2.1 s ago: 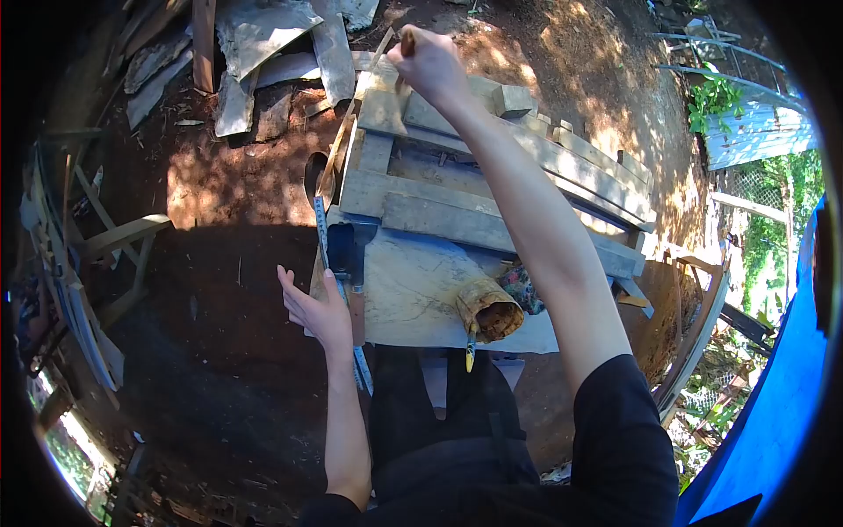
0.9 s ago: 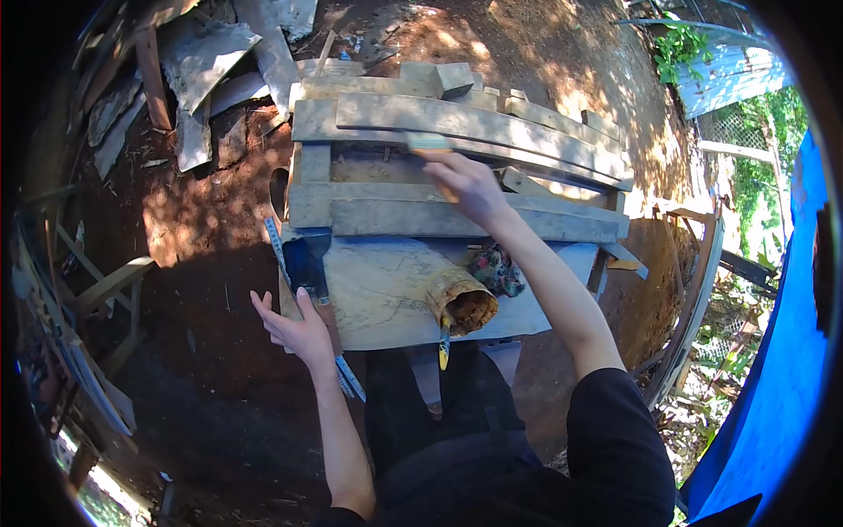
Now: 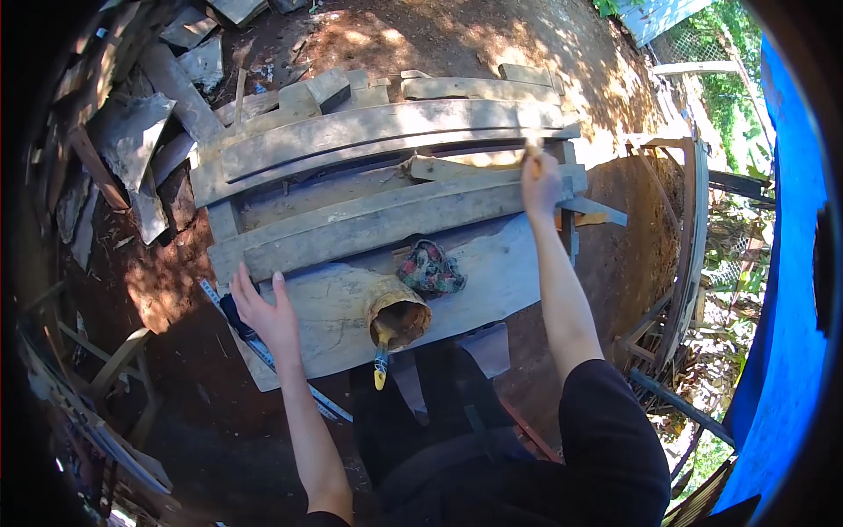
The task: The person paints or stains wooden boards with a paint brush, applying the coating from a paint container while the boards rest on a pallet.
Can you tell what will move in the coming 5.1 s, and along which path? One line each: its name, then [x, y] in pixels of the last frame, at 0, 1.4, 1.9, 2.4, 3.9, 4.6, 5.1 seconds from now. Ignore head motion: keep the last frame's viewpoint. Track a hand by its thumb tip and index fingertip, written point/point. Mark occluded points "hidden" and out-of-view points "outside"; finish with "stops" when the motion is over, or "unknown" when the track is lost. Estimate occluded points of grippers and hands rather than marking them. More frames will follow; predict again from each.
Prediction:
wide paint brush with orange wooden handle: [533, 153] [455, 160] [369, 178] [335, 191] [331, 184] [293, 194] [267, 201]
left hand: [275, 275]/[240, 264] [278, 284]/[235, 281] [305, 285]/[265, 266] [313, 289]/[268, 264] unknown
right hand: [528, 158]/[530, 157] [463, 160]/[468, 162] [366, 189]/[370, 193] [334, 212]/[334, 210] [328, 200]/[329, 195] [289, 223]/[289, 220] [270, 223]/[266, 218]

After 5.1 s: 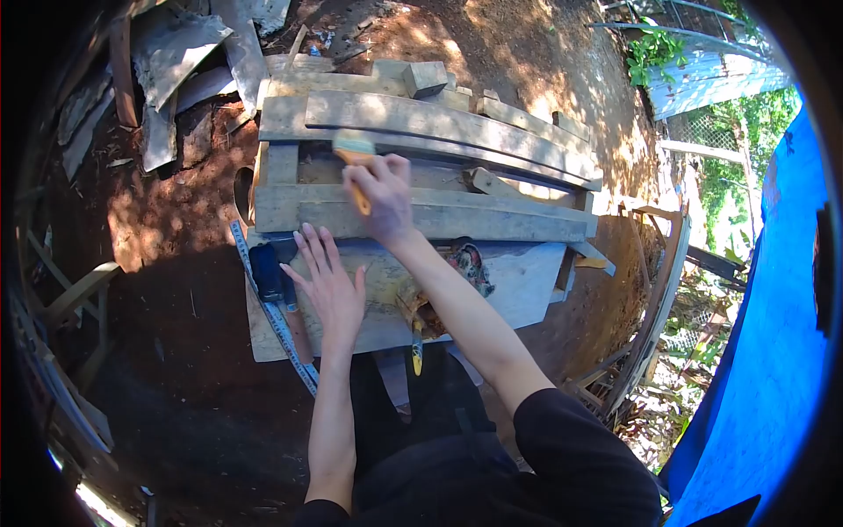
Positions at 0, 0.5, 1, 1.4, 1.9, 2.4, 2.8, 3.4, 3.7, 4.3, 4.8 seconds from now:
wide paint brush with orange wooden handle: [356, 159] [367, 156] [321, 159] [297, 163] [272, 85] [255, 76] [262, 75] [279, 87] [447, 161] [537, 187] [532, 188]
right hand: [349, 183]/[350, 176] [359, 172]/[361, 164] [319, 176]/[320, 173] [293, 183]/[295, 168] [262, 89]/[267, 62] [258, 80]/[246, 62] [247, 90]/[255, 64] [260, 106]/[270, 95] [440, 171]/[451, 175] [525, 193]/[529, 195] [511, 191]/[519, 196]

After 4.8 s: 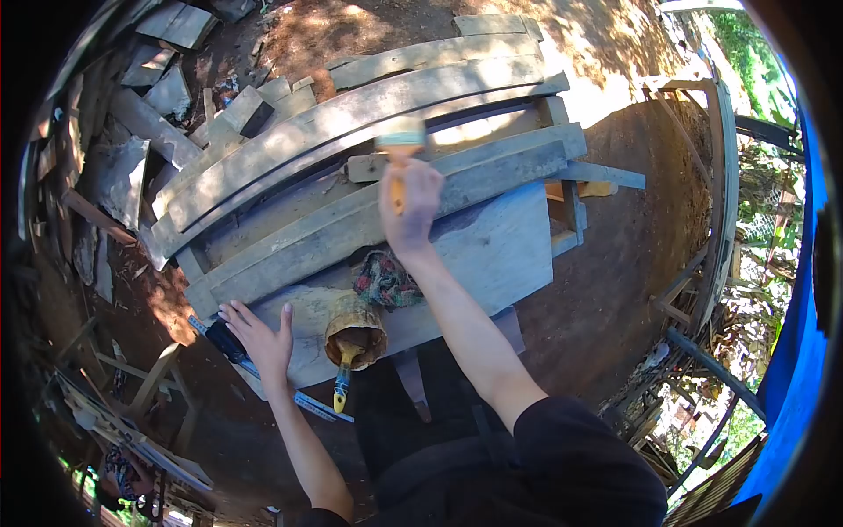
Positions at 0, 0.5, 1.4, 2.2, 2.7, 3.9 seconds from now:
wide paint brush with orange wooden handle: [399, 155] [453, 144] [521, 119] [572, 110] [567, 113] [498, 123]
right hand: [372, 177]/[378, 181] [438, 154]/[444, 160] [496, 138]/[502, 138] [570, 113]/[573, 118] [559, 117]/[564, 119] [498, 133]/[504, 139]

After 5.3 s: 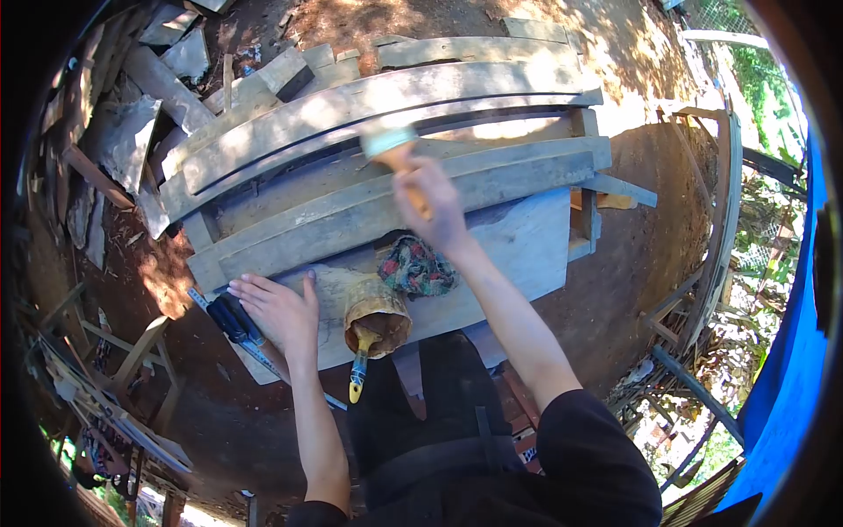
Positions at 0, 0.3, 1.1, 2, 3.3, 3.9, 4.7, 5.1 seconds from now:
wide paint brush with orange wooden handle: [398, 159] [398, 154] [243, 231] [282, 187] [625, 134] [626, 91] [606, 85] [605, 86]
right hand: [422, 163]/[430, 164] [393, 170]/[401, 174] [258, 252]/[252, 244] [294, 204]/[281, 193] [617, 135]/[620, 135] [633, 85]/[636, 90] [622, 72]/[614, 81] [622, 69]/[613, 75]

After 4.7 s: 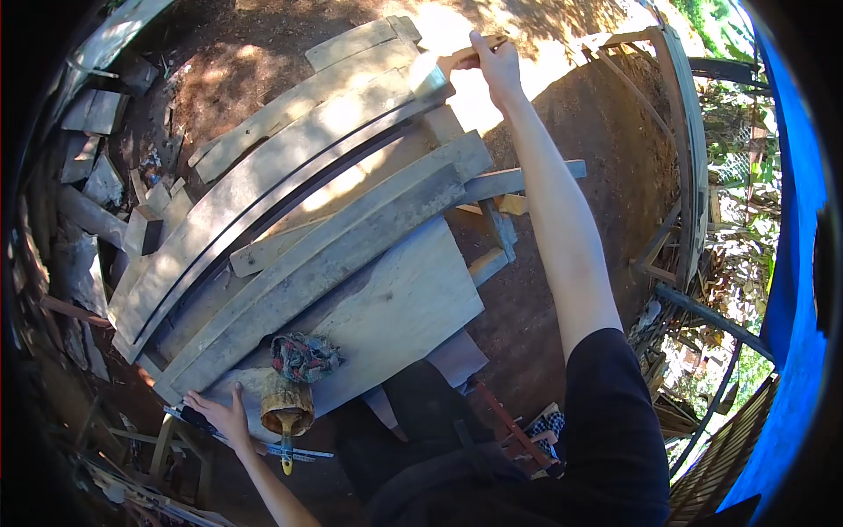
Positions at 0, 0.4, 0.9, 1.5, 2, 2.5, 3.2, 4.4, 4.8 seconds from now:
wide paint brush with orange wooden handle: [452, 63] [448, 67] [459, 54] [207, 201] [331, 105] [193, 218] [90, 329] [89, 356] [103, 370]
right hand: [466, 38]/[463, 53] [461, 34]/[456, 47] [459, 32]/[469, 39] [209, 218]/[213, 210] [310, 101]/[319, 90] [179, 210]/[191, 196] [84, 331]/[83, 323] [84, 361]/[82, 353] [93, 369]/[91, 363]

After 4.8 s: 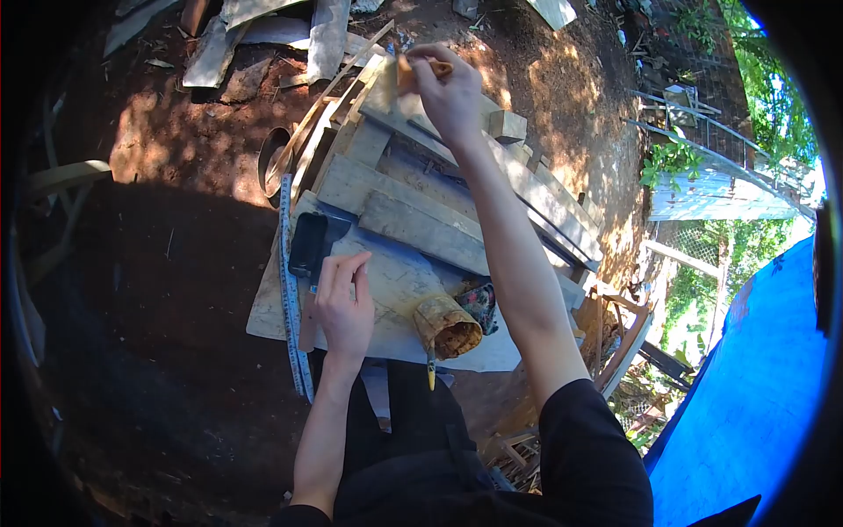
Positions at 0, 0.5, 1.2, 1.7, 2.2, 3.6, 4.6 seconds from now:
wide paint brush with orange wooden handle: [410, 76] [378, 138] [393, 153] [427, 162] [387, 153] [357, 144] [502, 192]
left hand: [371, 266]/[367, 262] [379, 272]/[373, 263] [382, 275]/[376, 265] [381, 272]/[376, 265] [385, 270]/[379, 263] [300, 300]/[294, 299] [382, 256]/[373, 236]
right hand: [418, 57]/[414, 50] [394, 151]/[381, 137] [369, 126]/[382, 140] [410, 131]/[413, 157] [393, 130]/[393, 137] [333, 148]/[358, 145] [528, 180]/[527, 180]

